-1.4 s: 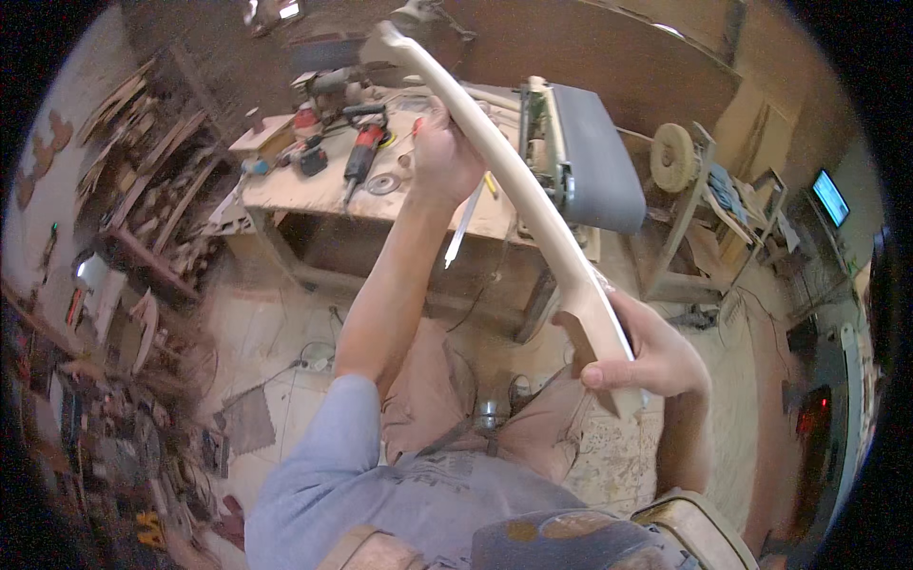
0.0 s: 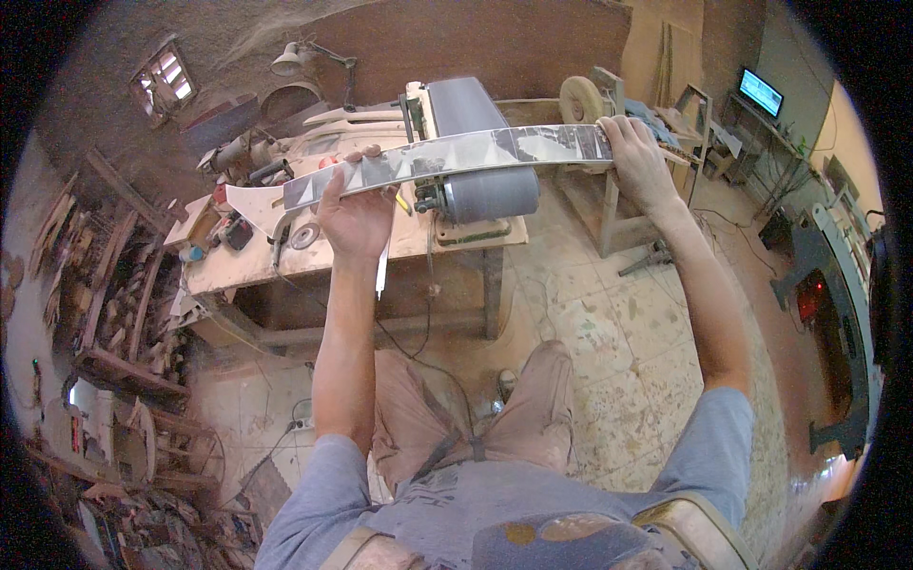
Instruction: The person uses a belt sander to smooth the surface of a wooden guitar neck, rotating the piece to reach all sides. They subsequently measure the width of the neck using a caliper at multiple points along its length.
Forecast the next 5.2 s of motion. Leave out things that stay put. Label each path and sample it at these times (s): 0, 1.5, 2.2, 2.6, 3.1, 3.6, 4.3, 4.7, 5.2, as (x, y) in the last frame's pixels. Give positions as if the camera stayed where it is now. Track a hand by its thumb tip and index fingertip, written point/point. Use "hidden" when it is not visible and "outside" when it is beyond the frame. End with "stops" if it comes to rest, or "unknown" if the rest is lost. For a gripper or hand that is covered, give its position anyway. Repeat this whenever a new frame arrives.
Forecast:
wooden guitar neck: (449, 154) (443, 159) (426, 170) (414, 168) (439, 164) (407, 163) (413, 171) (463, 159) (480, 163)
left hand: (335, 173)/(352, 156) (328, 181)/(349, 166) (283, 193)/(323, 180) (276, 198)/(306, 186) (327, 193)/(344, 172) (269, 204)/(284, 183) (261, 200)/(282, 196) (351, 179)/(368, 162) (369, 178)/(391, 165)
right hand: (616, 147)/(607, 121) (619, 147)/(612, 114) (605, 173)/(584, 136) (586, 159)/(572, 130) (625, 171)/(608, 140) (584, 139)/(579, 118) (594, 172)/(575, 140) (650, 155)/(643, 124) (673, 170)/(652, 139)

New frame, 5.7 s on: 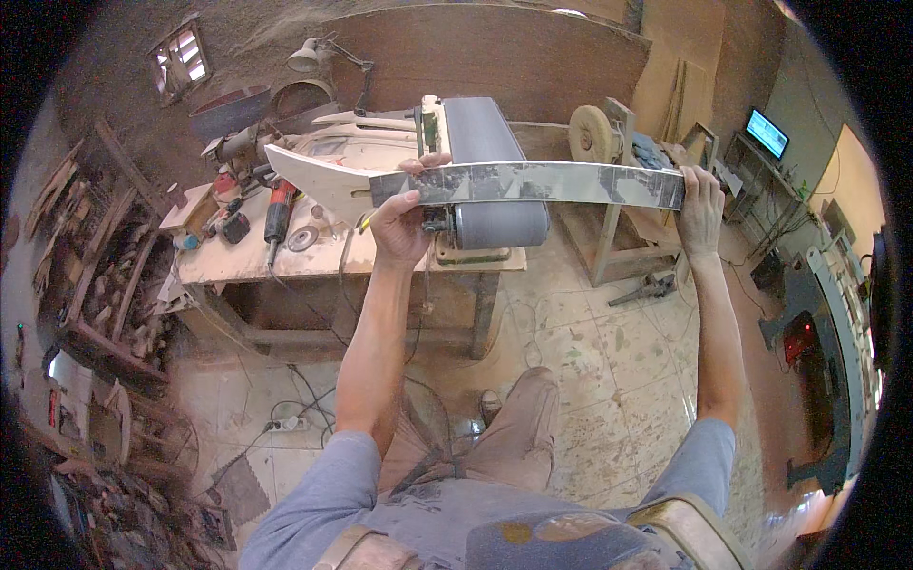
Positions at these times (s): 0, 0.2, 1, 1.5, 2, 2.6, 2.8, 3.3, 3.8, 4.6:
wooden guitar neck: (502, 181) (501, 183) (444, 290) (423, 331) (455, 353) (532, 325) (571, 292) (592, 246) (587, 229) (591, 230)
left hand: (412, 197)/(418, 163) (415, 201)/(417, 164) (347, 263)/(374, 250) (303, 287)/(352, 243) (336, 313)/(369, 302) (384, 306)/(430, 296) (405, 294)/(455, 283) (436, 288)/(487, 274) (445, 296)/(493, 279) (455, 303)/(500, 288)
right hand: (686, 194)/(686, 165) (683, 195)/(684, 168) (619, 411)/(612, 392) (562, 458)/(544, 440) (533, 439)/(566, 374) (681, 360)/(692, 315) (766, 286)/(747, 235) (688, 35)/(693, 21) outside outside

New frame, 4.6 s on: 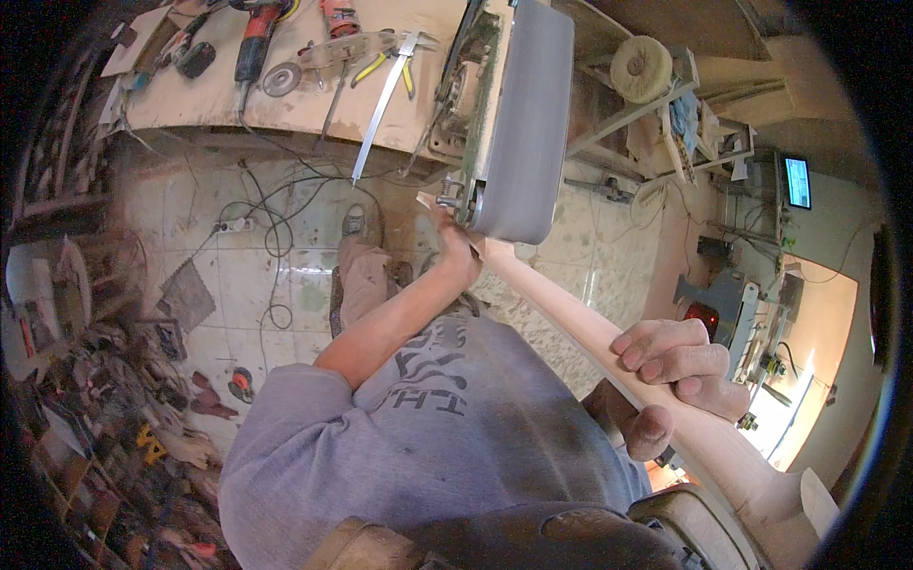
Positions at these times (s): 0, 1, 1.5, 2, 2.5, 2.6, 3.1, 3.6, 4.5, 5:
wooden guitar neck: (562, 309) (571, 306) (572, 299) (574, 301) (573, 302) (572, 301) (577, 292) (576, 288) (544, 352) (533, 357)
left hand: (434, 204)/(477, 195) (446, 206)/(486, 202) (441, 202)/(484, 199) (448, 207)/(488, 200) (447, 207)/(489, 204) (444, 204)/(489, 203) (445, 206)/(489, 203) (446, 208)/(488, 204) (419, 252)/(429, 295) (418, 196)/(427, 221)
right hand: (647, 423)/(700, 387) (646, 404)/(730, 355) (661, 400)/(724, 348) (652, 398)/(721, 342) (636, 403)/(727, 337) (641, 400)/(728, 334) (674, 380)/(727, 326) (680, 362)/(733, 312) (675, 515)/(734, 438) (640, 553)/(708, 486)

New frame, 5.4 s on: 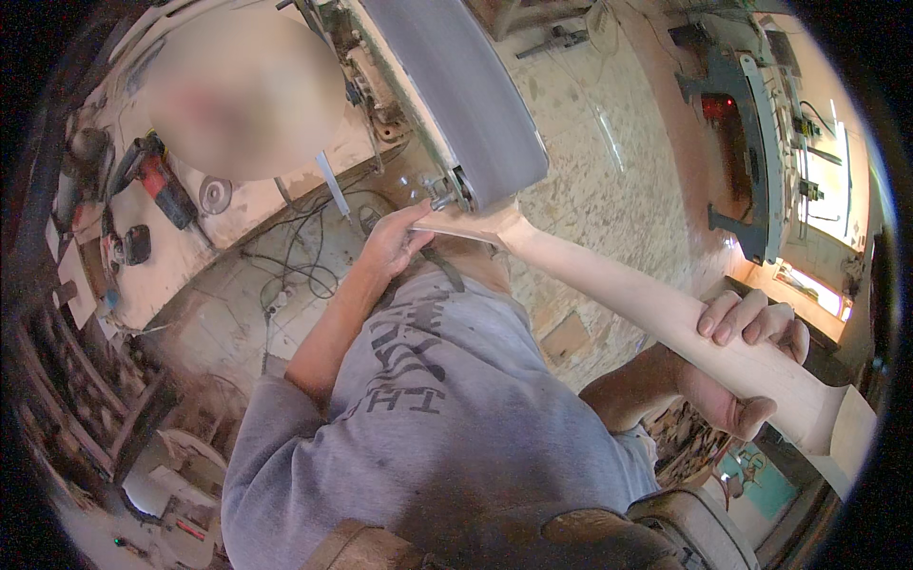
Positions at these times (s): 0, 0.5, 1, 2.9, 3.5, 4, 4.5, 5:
wooden guitar neck: (602, 281) (615, 256) (614, 255) (619, 238) (617, 231) (619, 228) (619, 219) (626, 216)
left hand: (420, 206)/(432, 208) (425, 191)/(439, 187) (431, 193)/(445, 189) (445, 208)/(453, 204) (441, 198)/(450, 198) (453, 214)/(456, 211) stops
right hand: (761, 427)/(808, 338) (799, 407)/(834, 295) (789, 423)/(832, 299) (809, 364)/(815, 229) (817, 341)/(829, 210) (815, 337)/(816, 192) (820, 302)/(809, 174) (829, 281)/(816, 162)

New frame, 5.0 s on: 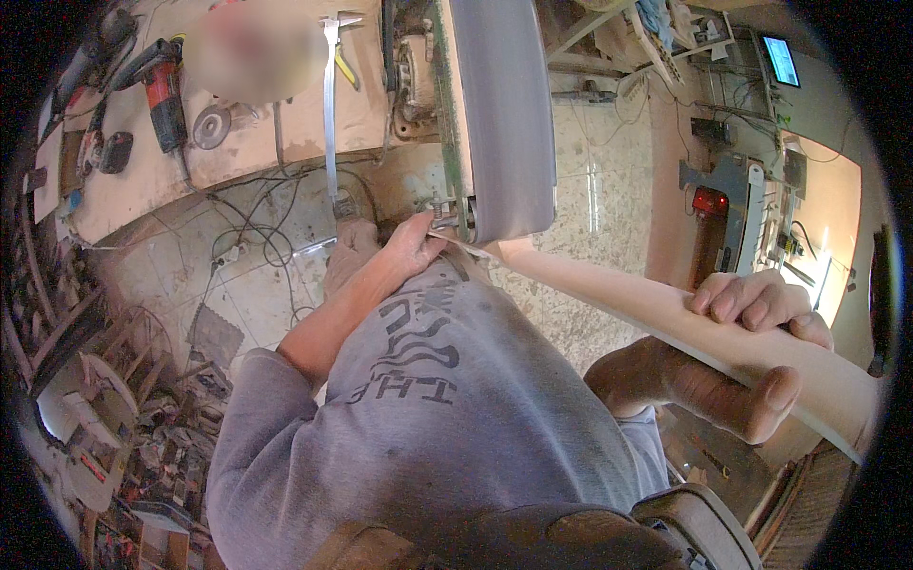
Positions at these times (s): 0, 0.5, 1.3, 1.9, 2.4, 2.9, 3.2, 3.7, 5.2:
right hand: (781, 408)/(802, 320) (783, 405)/(798, 313) (794, 383)/(794, 306) (802, 373)/(800, 289) (816, 331)/(804, 275) (813, 339)/(810, 276) (808, 351)/(807, 286) (800, 409)/(805, 308) (801, 397)/(808, 304)

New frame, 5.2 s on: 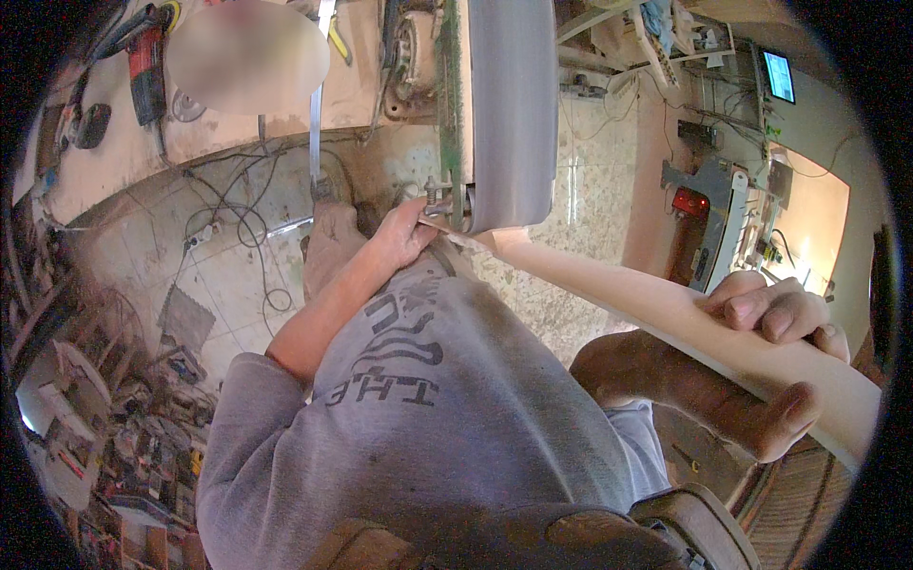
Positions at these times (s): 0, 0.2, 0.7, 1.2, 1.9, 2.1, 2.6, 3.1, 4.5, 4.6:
wooden guitar neck: (611, 288) (610, 286) (612, 281) (613, 279) (617, 276) (611, 279) (609, 289) (609, 282) (570, 338) (569, 340)
left hand: (431, 227)/(436, 216) (434, 228)/(439, 218) (433, 226)/(438, 215) (435, 230)/(444, 216) (434, 228)/(443, 216) (431, 221)/(436, 216) (432, 226)/(440, 220) (433, 230)/(436, 219) (404, 195)/(434, 194) (398, 186)/(431, 183)
right hand: (805, 420)/(815, 330) (811, 416)/(817, 327) (817, 395)/(816, 311) (819, 379)/(818, 303) (822, 356)/(818, 291) (811, 389)/(813, 311) (804, 428)/(810, 335) (808, 397)/(816, 318) (679, 475)/(697, 415) (673, 496)/(701, 430)

